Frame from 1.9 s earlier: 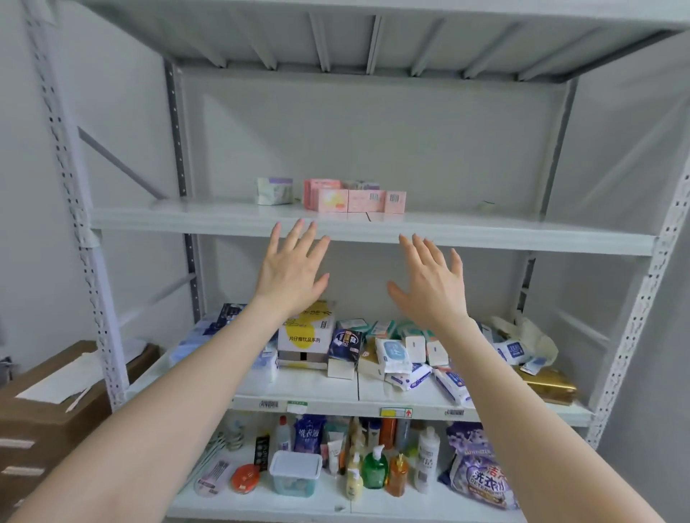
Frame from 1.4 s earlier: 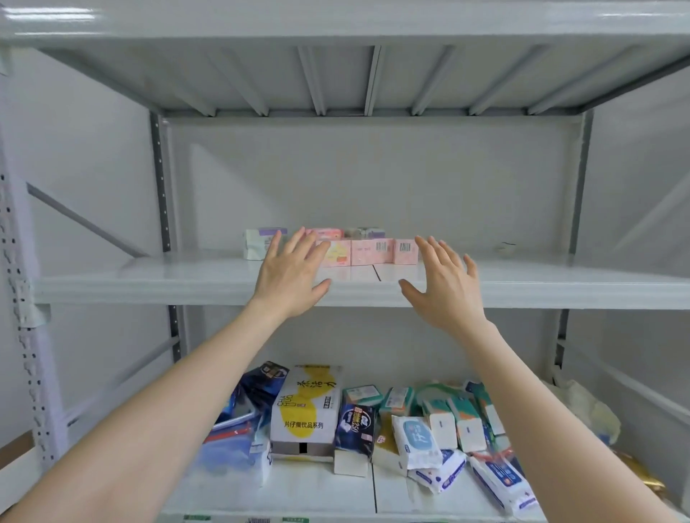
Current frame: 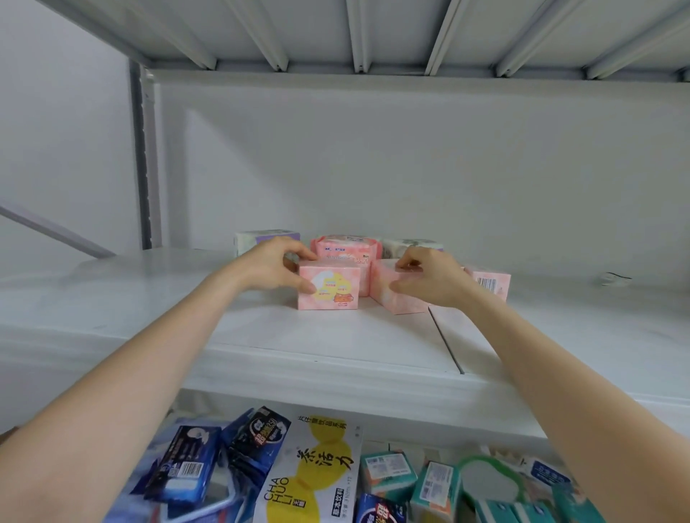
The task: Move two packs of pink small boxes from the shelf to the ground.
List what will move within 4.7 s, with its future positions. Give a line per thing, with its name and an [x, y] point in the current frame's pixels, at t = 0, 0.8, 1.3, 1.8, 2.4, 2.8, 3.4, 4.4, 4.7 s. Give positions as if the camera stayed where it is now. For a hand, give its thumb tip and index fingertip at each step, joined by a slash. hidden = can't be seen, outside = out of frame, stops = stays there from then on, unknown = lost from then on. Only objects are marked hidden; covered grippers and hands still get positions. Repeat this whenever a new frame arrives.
small pink box: [329, 286] [312, 298] [319, 304] outside hidden hidden outside outside outside
small pink box: [397, 287] [394, 306] [446, 321] outside hidden hidden hidden outside outside
left hand: [314, 292]/[317, 262] [291, 306]/[291, 266] [290, 321]/[286, 271] outside/[277, 505] unknown
right hand: [395, 285]/[397, 269] [410, 313]/[419, 280] [468, 338]/[482, 306] outside unknown

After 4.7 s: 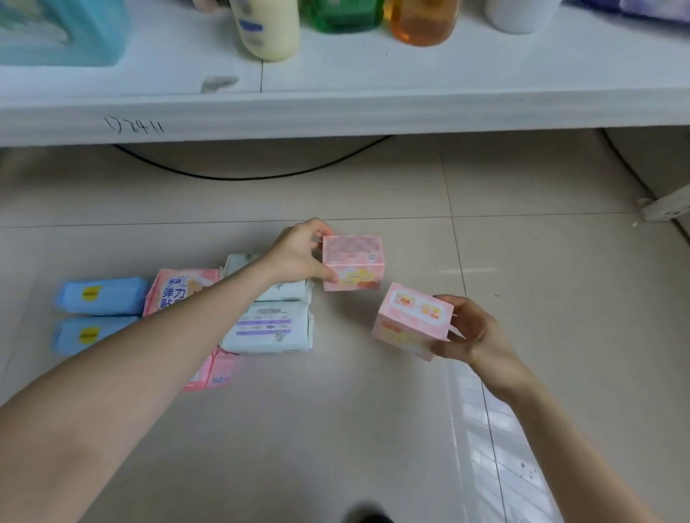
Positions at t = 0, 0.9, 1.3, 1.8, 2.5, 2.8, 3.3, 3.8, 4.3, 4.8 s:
small pink box: [353, 262] [347, 279] [343, 281] [342, 281] [339, 283] [339, 283] [339, 283] [339, 283] [339, 283] hidden
small pink box: [412, 320] [377, 323] [351, 319] [347, 319] [344, 324] [344, 324] [344, 324] [344, 324] [344, 324] hidden
left hand: [336, 281]/[333, 239] [331, 282]/[340, 266] [325, 282]/[333, 269] [323, 283]/[331, 271] [293, 305]/[293, 248] [230, 365]/[241, 244] unknown
right hand: [431, 352]/[431, 308] [398, 352]/[392, 303] [377, 345]/[366, 295] [373, 346]/[364, 296] [392, 377]/[401, 285] [464, 448]/[457, 262] unknown

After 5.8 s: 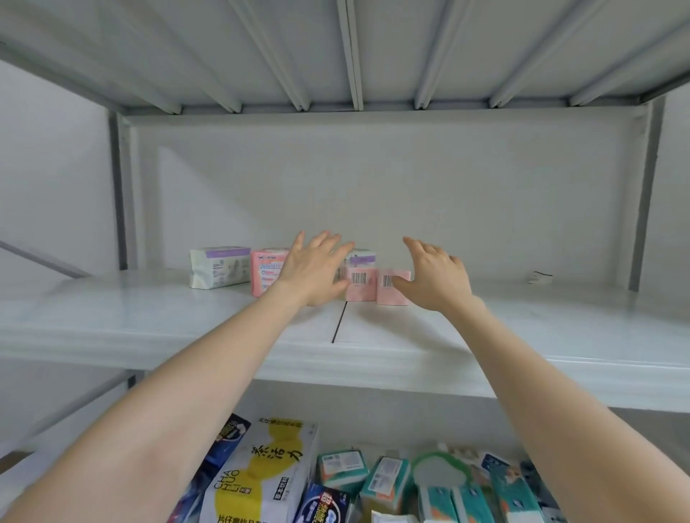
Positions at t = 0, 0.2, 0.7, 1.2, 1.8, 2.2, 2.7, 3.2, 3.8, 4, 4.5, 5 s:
small pink box: [361, 284] [361, 284] [354, 282] [358, 285] [349, 284] [342, 275] [325, 265] [315, 300] outside outside hidden outside
small pink box: [391, 287] [391, 287] [392, 288] [407, 287] [400, 289] [388, 292] [379, 284] [400, 331] outside outside hidden hidden
left hand: [351, 276]/[351, 237] [354, 277]/[357, 243] [349, 277]/[349, 269] [377, 267]/[353, 265] [353, 275]/[336, 259] [333, 288]/[327, 261] [317, 285]/[312, 255] [304, 327]/[300, 281] outside outside unknown
right hand: [393, 274]/[408, 235] [388, 271]/[402, 239] [379, 276]/[391, 269] [408, 280]/[408, 268] [401, 292]/[416, 264] [397, 300]/[402, 284] [387, 297]/[402, 270] [414, 347]/[431, 315] outside outside unknown

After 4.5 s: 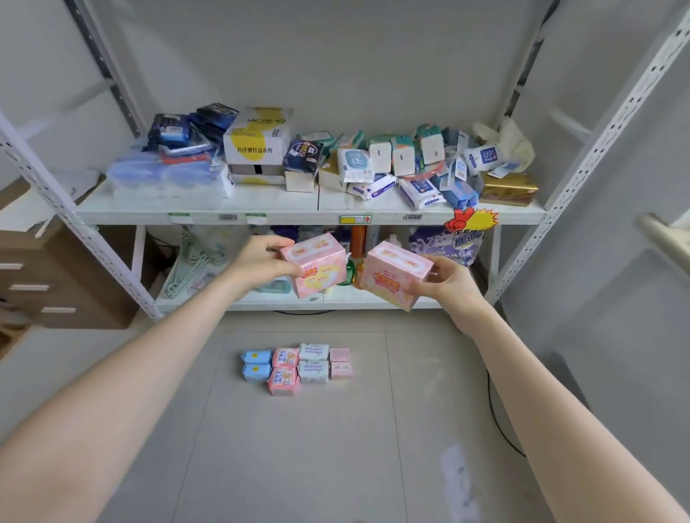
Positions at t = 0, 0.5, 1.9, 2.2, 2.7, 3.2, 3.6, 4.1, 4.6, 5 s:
small pink box: [316, 264] [346, 318] [343, 389] [343, 390] [339, 387] [339, 387] [341, 383] stops
small pink box: [395, 275] [399, 345] [363, 408] [362, 412] [355, 408] [346, 403] [341, 399] stops
left hand: [300, 274]/[297, 248] [332, 332]/[334, 312] [334, 398]/[337, 382] [334, 400]/[337, 382] [333, 397]/[332, 379] [329, 393]/[332, 385] [331, 386]/[333, 379] [332, 390]/[334, 381] [330, 397]/[322, 383] [324, 383]/[318, 366]
right hand: [403, 290]/[413, 262] [407, 363]/[409, 338] [368, 421]/[370, 403] [368, 424]/[369, 407] [362, 421]/[363, 403] [352, 413]/[355, 391] [347, 408]/[349, 387] [346, 407]/[349, 388] [349, 402]/[356, 381] [349, 386]/[356, 362]

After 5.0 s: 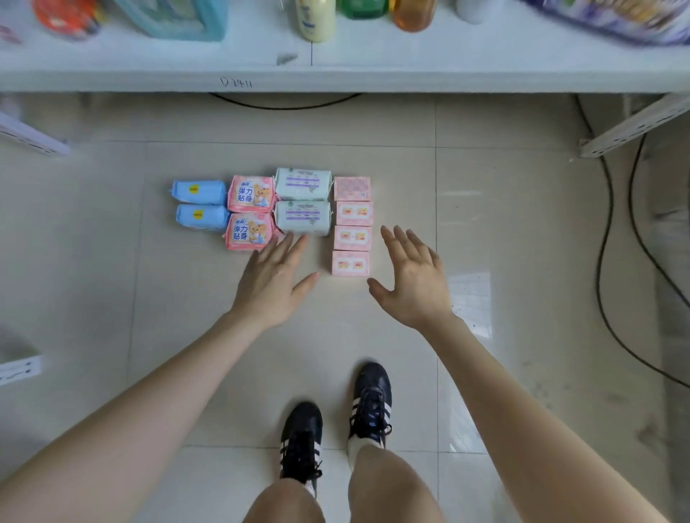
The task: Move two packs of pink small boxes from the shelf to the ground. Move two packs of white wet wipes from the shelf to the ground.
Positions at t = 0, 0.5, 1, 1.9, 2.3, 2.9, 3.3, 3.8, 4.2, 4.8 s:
left hand: [313, 269]/[301, 229] [259, 231]/[234, 100] unknown
right hand: [371, 277]/[388, 225] [414, 212]/[484, 49] unknown

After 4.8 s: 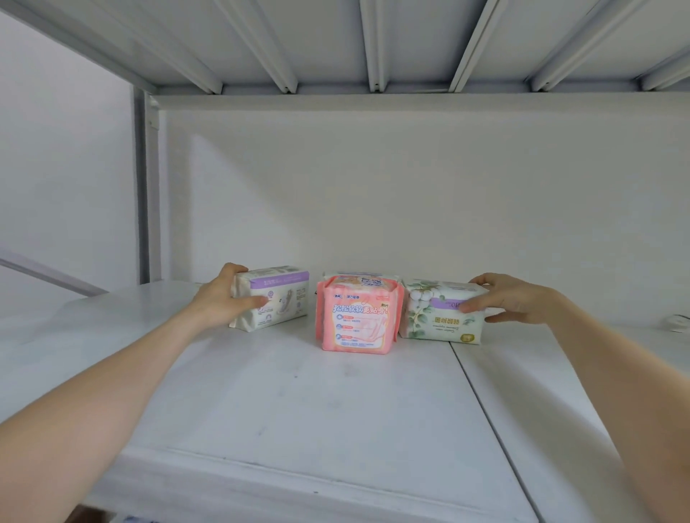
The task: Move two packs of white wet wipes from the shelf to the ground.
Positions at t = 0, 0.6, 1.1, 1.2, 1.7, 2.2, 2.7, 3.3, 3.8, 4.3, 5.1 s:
white and purple wipes pack: [271, 298] [221, 321] [147, 362] [136, 382] hidden hidden hidden hidden hidden outside outside
white floral wipes pack: [443, 312] [465, 338] [519, 380] [535, 407] outside hidden hidden hidden hidden hidden hidden
left hand: [266, 299]/[247, 272] [208, 321]/[191, 292] [109, 371]/[107, 316] [91, 396]/[96, 329] unknown
right hand: [460, 314]/[464, 294] [482, 352]/[497, 316] [558, 417]/[576, 357] [588, 457]/[606, 385] unknown

